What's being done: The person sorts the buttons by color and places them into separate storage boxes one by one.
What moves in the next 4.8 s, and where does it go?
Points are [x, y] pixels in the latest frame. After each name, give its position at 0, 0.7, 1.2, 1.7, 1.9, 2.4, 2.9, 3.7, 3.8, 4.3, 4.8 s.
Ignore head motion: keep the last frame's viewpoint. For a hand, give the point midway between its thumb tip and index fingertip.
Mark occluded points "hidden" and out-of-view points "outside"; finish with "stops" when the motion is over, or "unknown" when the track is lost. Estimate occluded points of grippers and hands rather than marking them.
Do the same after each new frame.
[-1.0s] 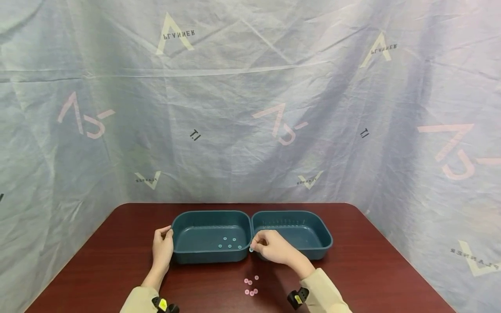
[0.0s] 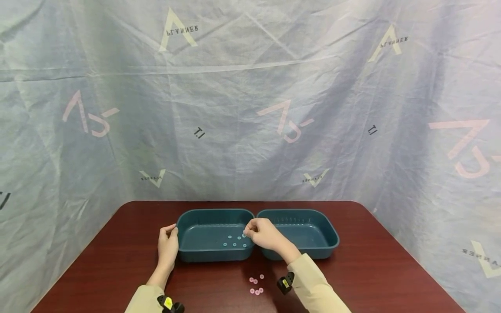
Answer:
light blue button: [244, 236] [238, 234] [235, 232] [233, 230] [233, 229] [233, 228] [235, 240] stops
right hand: [246, 234] [240, 233] [237, 231] [235, 229] [234, 229] [233, 227] [233, 228] [235, 230] [236, 231] [240, 234] [245, 242]

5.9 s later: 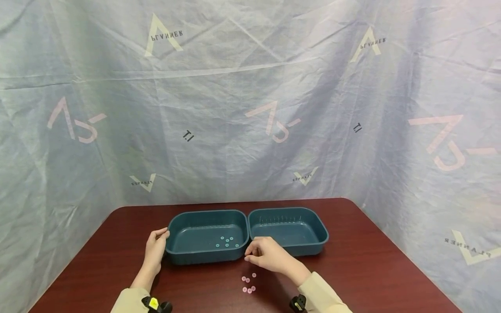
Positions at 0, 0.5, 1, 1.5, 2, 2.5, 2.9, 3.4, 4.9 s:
pink button: [254, 275] [254, 275] [254, 275] [254, 275] [254, 275] [253, 276] [253, 276] [254, 276] [253, 252]
right hand: [246, 259] [248, 267] [252, 270] [255, 273] [254, 275] [253, 276] [253, 276] [255, 276] [253, 252]

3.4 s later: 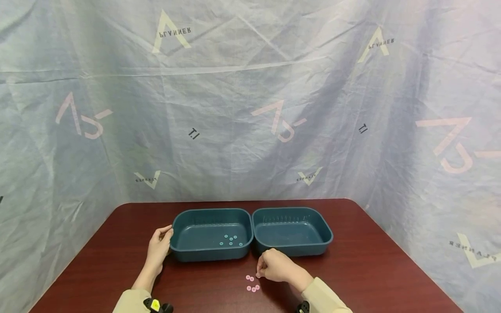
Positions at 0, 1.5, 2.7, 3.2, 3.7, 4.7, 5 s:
pink button: [258, 275] [258, 251] [272, 229] [276, 227] [280, 228] [286, 224] [284, 240]
right hand: [259, 275] [258, 251] [273, 228] [278, 227] [282, 228] [286, 226] [286, 226]

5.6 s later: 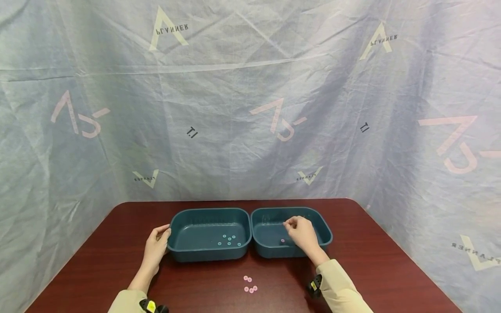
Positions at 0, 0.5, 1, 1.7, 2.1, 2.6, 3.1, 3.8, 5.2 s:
right hand: [285, 226] [275, 230] [267, 237] [255, 250] [251, 259] [250, 266] [250, 274] [249, 280] [254, 280]

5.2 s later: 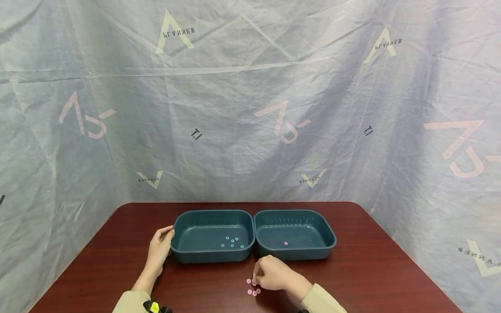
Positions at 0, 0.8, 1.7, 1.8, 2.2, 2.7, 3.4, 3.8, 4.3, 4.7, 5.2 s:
pink button: [254, 283] [257, 268] [266, 243] [268, 242] [274, 238] [281, 233] [291, 231] [295, 232] [298, 232] [294, 243] [294, 243]
right hand: [257, 282] [261, 268] [268, 243] [270, 241] [276, 237] [284, 234] [294, 233] [299, 233] [303, 235] [300, 232] [298, 231]

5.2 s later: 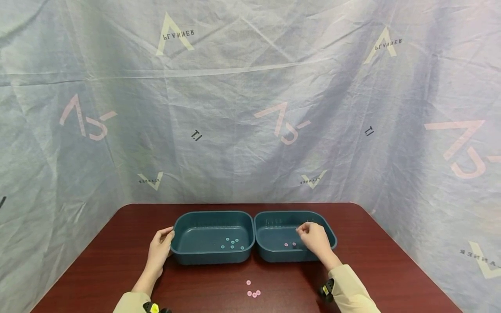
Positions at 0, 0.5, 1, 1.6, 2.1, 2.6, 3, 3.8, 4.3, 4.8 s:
right hand: [298, 232] [288, 231] [275, 235] [256, 250] [249, 267] [247, 277] [248, 281] [248, 283] [251, 283] [253, 282]

